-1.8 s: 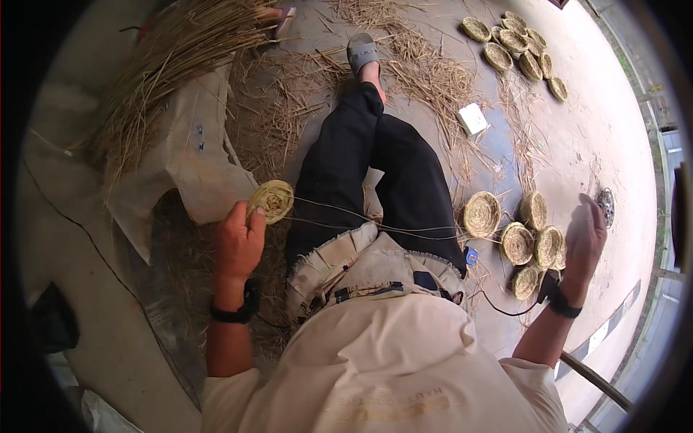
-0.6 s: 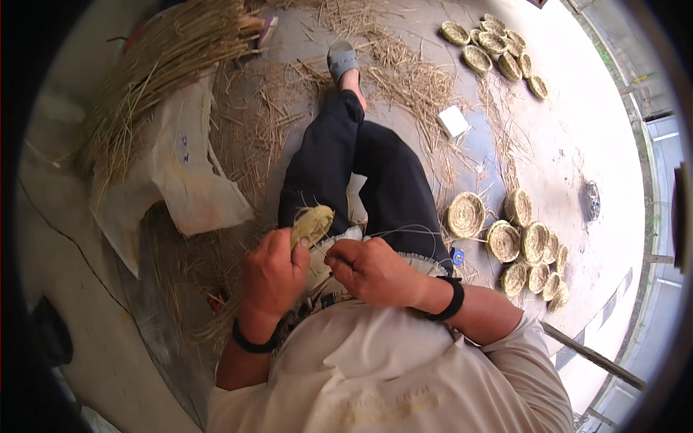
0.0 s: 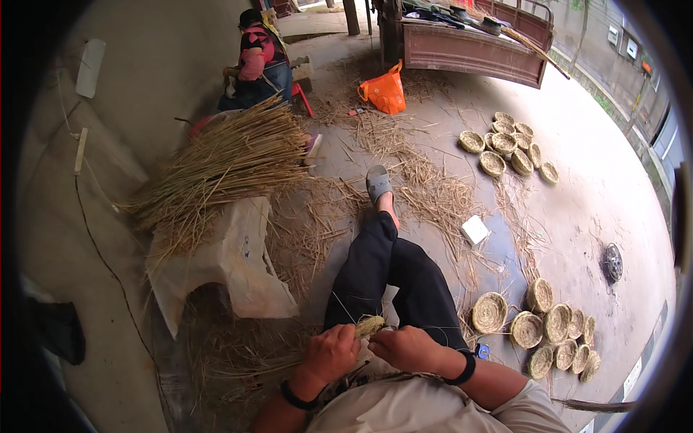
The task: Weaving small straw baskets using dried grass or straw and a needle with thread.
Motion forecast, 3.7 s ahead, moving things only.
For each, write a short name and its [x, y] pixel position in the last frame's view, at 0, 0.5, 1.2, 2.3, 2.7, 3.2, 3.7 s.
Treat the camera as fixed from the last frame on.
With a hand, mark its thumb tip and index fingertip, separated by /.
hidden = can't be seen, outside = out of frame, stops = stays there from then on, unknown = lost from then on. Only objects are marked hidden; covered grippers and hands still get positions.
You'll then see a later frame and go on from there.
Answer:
unfinished coiled straw basket: [367, 326] [336, 322] [296, 315] [372, 372] [387, 375] [389, 375] [400, 375]
long needle with thread: [343, 307] [360, 312] hidden [398, 350] [425, 297] [388, 352] [393, 359]
left hand: [357, 339]/[352, 333] [370, 351]/[365, 350] [286, 323]/[280, 323] [359, 372]/[370, 355] [374, 370]/[388, 358] [367, 371]/[375, 356] [388, 369]/[390, 363]
right hand: [372, 348]/[376, 351] [368, 328]/[376, 327] [503, 254]/[498, 253] [409, 373]/[402, 361] [414, 308]/[400, 322] [394, 372]/[400, 368] [414, 377]/[416, 375]

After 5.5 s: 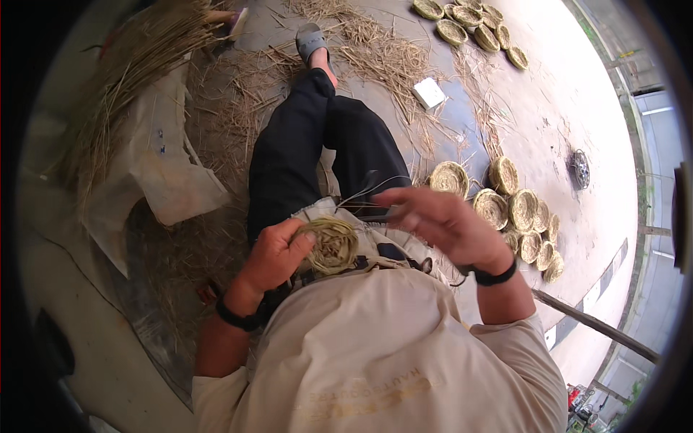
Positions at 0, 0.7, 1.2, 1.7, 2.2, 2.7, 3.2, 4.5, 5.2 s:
unfinished coiled straw basket: [330, 245] [275, 207] [295, 216] [303, 211] [305, 215] [338, 236] [334, 240] [298, 246] [334, 257]
long needle with thread: [366, 205] [342, 232] [315, 238] [292, 215] [270, 191] [317, 169] [334, 153] hidden [367, 167]
left hand: [312, 240]/[312, 240] [260, 207]/[257, 207] [282, 217]/[278, 212] [293, 226]/[283, 221] [300, 228]/[289, 224] [326, 248]/[317, 241] [323, 251]/[315, 247] [277, 245]/[276, 225] [321, 259]/[333, 234]
right hand: [413, 222]/[396, 218] [360, 234]/[355, 230] [326, 244]/[326, 242] [302, 232]/[306, 231] [321, 224]/[327, 219] [315, 196]/[320, 197] [329, 175]/[319, 184] [395, 190]/[383, 165] [355, 178]/[337, 197]

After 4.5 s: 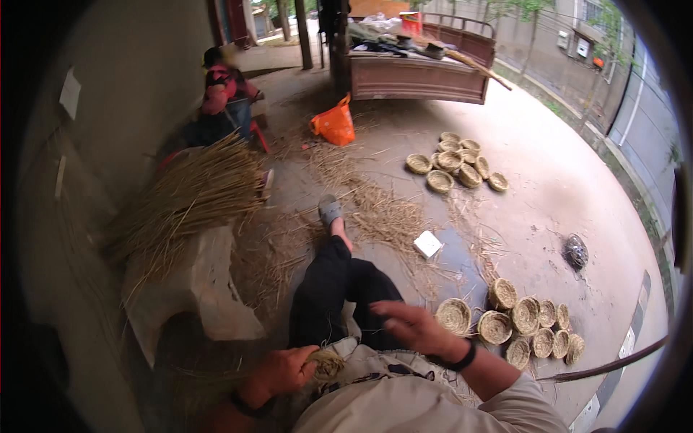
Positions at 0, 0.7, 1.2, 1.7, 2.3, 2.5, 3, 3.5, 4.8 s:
unfinished coiled straw basket: [326, 365] [353, 373] [340, 374] [365, 375] [354, 368] [354, 364] [284, 320] [318, 337] hidden
long needle with thread: hidden [373, 310] [377, 318] [381, 327] hidden hidden hidden [331, 351] [325, 323]
left hand: [310, 363]/[309, 351] [343, 374]/[352, 357] [328, 375]/[331, 365] [352, 374]/[350, 368] [345, 370]/[345, 365] [346, 370]/[344, 366] [272, 323]/[268, 325] [307, 342]/[302, 338] [340, 365]/[331, 362]
right hand: [392, 321]/[383, 306] [365, 318]/[353, 331] [350, 369]/[358, 363] [377, 345]/[375, 354] [355, 404]/[340, 402] [362, 397]/[348, 393] [436, 300]/[425, 296] [338, 361]/[335, 357] [330, 341]/[334, 338]

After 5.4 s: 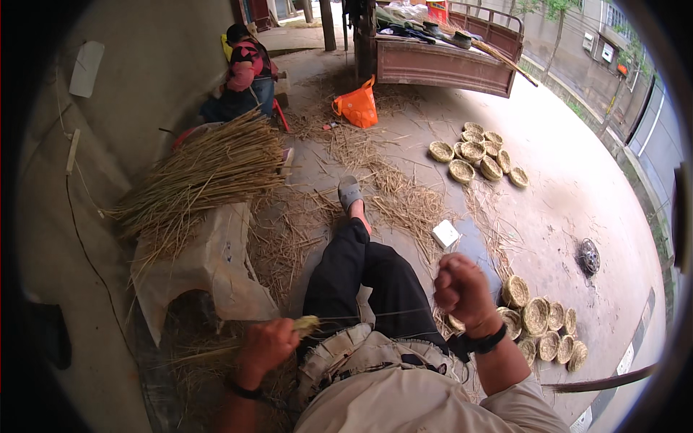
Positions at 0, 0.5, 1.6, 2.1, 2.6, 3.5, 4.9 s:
unfinished coiled straw basket: [305, 325] [218, 332] [363, 370] [363, 366] [374, 369] [323, 326] [356, 331]
long needle with thread: hidden hidden [369, 309] [367, 341] hidden hidden [332, 312]
left hand: [295, 333]/[287, 333] [214, 335]/[206, 336] [353, 364]/[362, 348] [342, 360]/[344, 356] [357, 359]/[360, 353] [312, 328]/[306, 327] [342, 342]/[338, 335]
right hand: [456, 262]/[446, 262] [568, 241]/[565, 239] [378, 315]/[370, 324] [373, 360]/[383, 358] [358, 326]/[347, 332] [485, 283]/[479, 272] [359, 349]/[359, 346]

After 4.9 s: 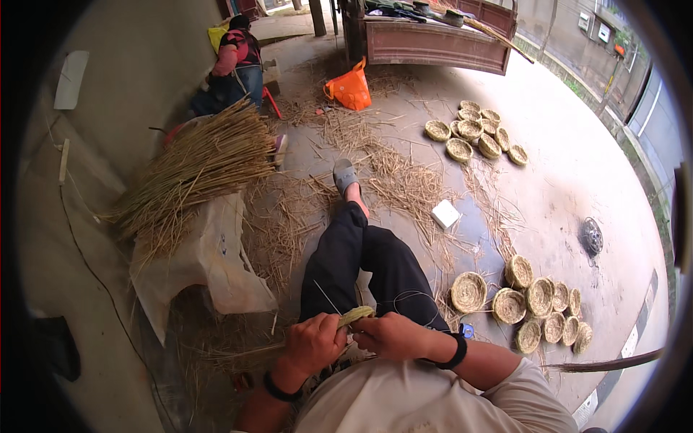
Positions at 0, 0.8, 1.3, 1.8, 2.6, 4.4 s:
unfinished coiled straw basket: [354, 316] [365, 331] [208, 321] [344, 354] [359, 351] [286, 307]
long needle with thread: [328, 298] [378, 244] [361, 278] [343, 311] [371, 299] hidden
left hand: [340, 328]/[335, 322] [348, 338]/[340, 333] [206, 324]/[198, 326] [326, 352]/[326, 339] [345, 345]/[353, 329] [275, 309]/[274, 311]
right hand: [358, 335]/[358, 332] [371, 278]/[359, 283] [572, 214]/[566, 209] [366, 322]/[350, 302] [381, 294]/[378, 308] [532, 236]/[524, 228]

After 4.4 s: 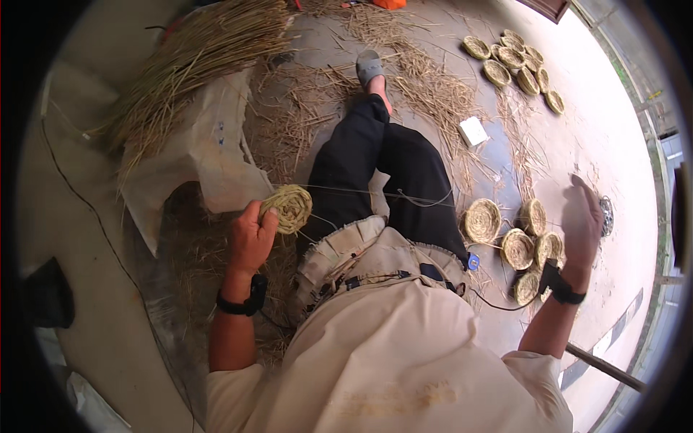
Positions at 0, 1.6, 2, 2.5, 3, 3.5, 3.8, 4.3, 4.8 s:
unfinished coiled straw basket: [287, 209] [347, 216] [361, 226] [390, 262] [257, 228] [297, 247] [373, 269] [381, 272] [381, 277]
long needle with thread: hidden [325, 211] [330, 198] [372, 171] [378, 197] [382, 222] [385, 237] [430, 167] [370, 239]
left hand: [273, 212]/[272, 215] [329, 230]/[324, 222] [344, 239]/[340, 226] [370, 269]/[363, 264] [244, 230]/[234, 230] [282, 247]/[276, 242] [355, 260]/[360, 236] [364, 260]/[376, 244] [350, 272]/[350, 263]
right hand: [577, 187]/[569, 175] [345, 238]/[351, 238] [368, 253]/[377, 251] [370, 194]/[368, 195] [555, 156]/[543, 148] [550, 170]/[542, 156] [396, 255]/[381, 247] [422, 181]/[398, 195] [380, 267]/[387, 259]

